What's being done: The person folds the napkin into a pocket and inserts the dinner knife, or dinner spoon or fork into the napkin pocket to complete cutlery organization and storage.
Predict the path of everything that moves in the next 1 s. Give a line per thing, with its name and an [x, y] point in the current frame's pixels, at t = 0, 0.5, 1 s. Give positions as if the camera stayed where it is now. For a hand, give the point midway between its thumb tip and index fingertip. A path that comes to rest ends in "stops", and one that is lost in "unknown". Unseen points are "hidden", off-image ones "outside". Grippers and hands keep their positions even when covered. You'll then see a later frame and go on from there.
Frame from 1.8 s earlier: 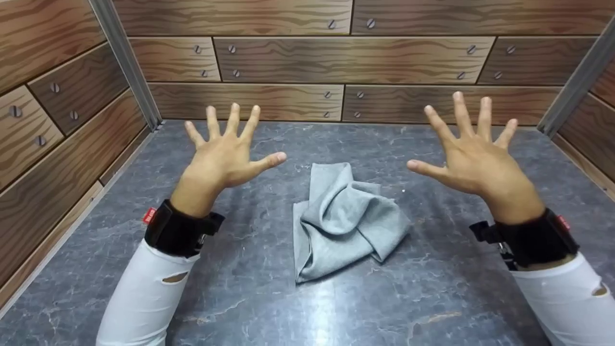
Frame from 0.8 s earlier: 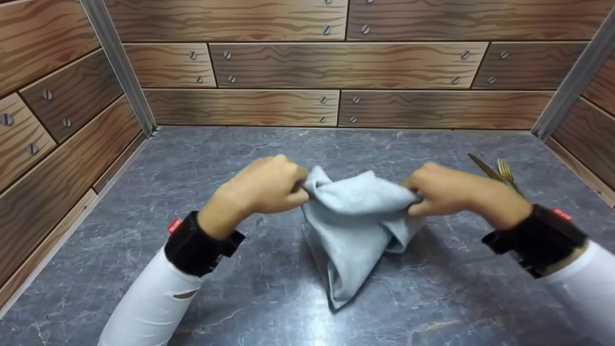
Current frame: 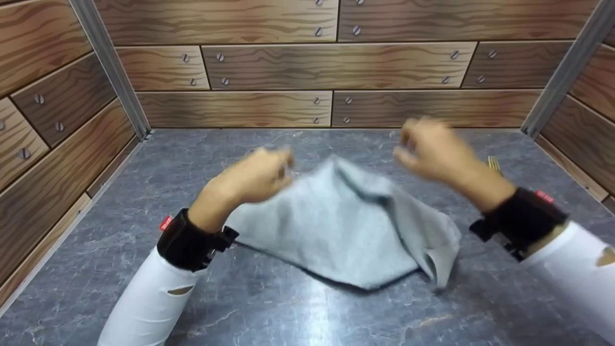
light gray cloth napkin: [348, 226] [342, 216] [345, 197]
right hand: [403, 158] [410, 242] [378, 187]

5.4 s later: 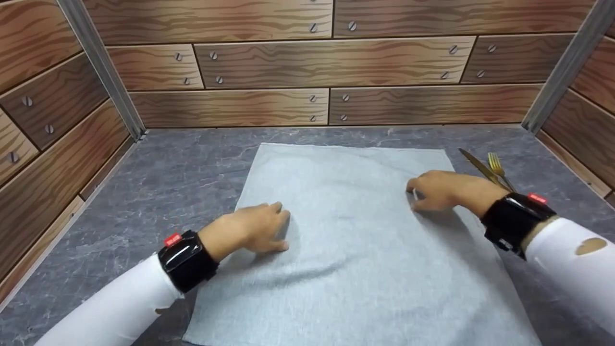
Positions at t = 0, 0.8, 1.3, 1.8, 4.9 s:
light gray cloth napkin: [356, 240] [346, 241] [347, 238] [354, 258] [341, 208]
left hand: [296, 237] [287, 215] [275, 239] [262, 269] [244, 219]

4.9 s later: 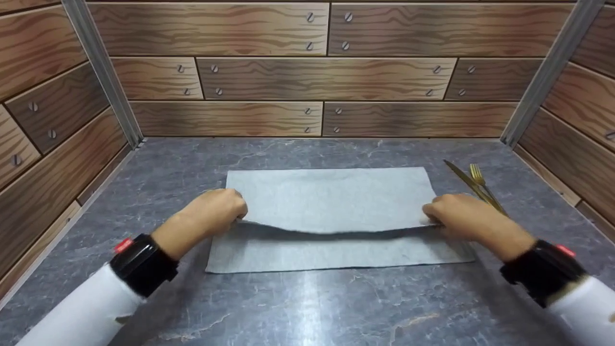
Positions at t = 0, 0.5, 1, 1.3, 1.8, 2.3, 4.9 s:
left hand: [241, 224] [237, 258] [284, 263] [328, 266] [327, 269] [324, 270] [269, 274]
right hand: [447, 230] [468, 252] [432, 247] [372, 261] [359, 266] [364, 269] [433, 199]

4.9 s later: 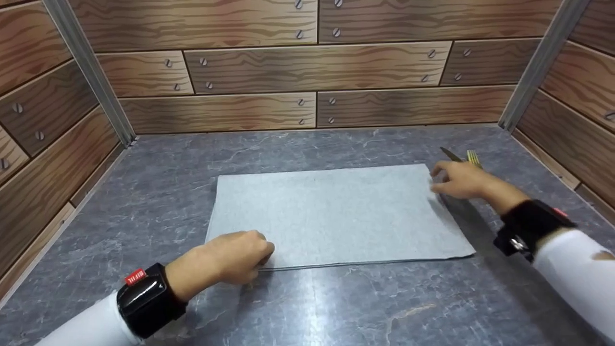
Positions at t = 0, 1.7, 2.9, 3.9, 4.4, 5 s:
light gray cloth napkin: [332, 215] [329, 215] [330, 216] [332, 220] [334, 231] [336, 245]
left hand: [266, 269] [229, 272] [231, 227] [237, 183] unknown
right hand: [430, 187] [380, 262] [383, 266] [383, 270] unknown

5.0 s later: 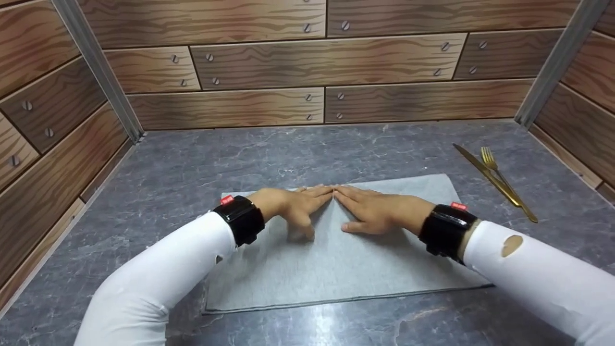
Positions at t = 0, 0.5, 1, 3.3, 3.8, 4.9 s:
light gray cloth napkin: [344, 244] [345, 241] [344, 241] [340, 218] [336, 225] [382, 227]
left hand: [332, 217] [276, 227] [286, 222] [460, 271] [513, 287] [511, 285]
right hand: [345, 212] [407, 200] [398, 193] [440, 187] [441, 189] [450, 169]

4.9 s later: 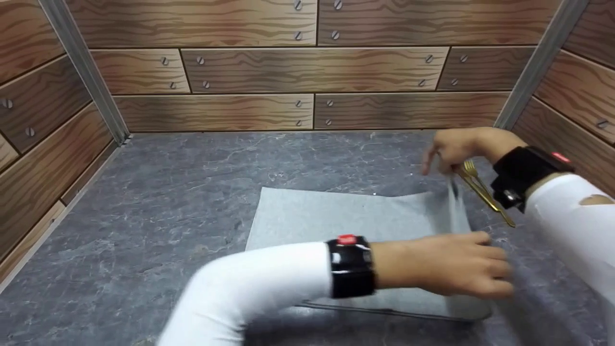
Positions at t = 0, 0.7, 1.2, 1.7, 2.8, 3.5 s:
light gray cloth napkin: [370, 231] [327, 242] [336, 246] [362, 247] [356, 248] [364, 246]
left hand: [491, 285] [284, 272] unknown
right hand: [434, 175] [289, 185] [296, 199] [311, 205] [303, 189] unknown

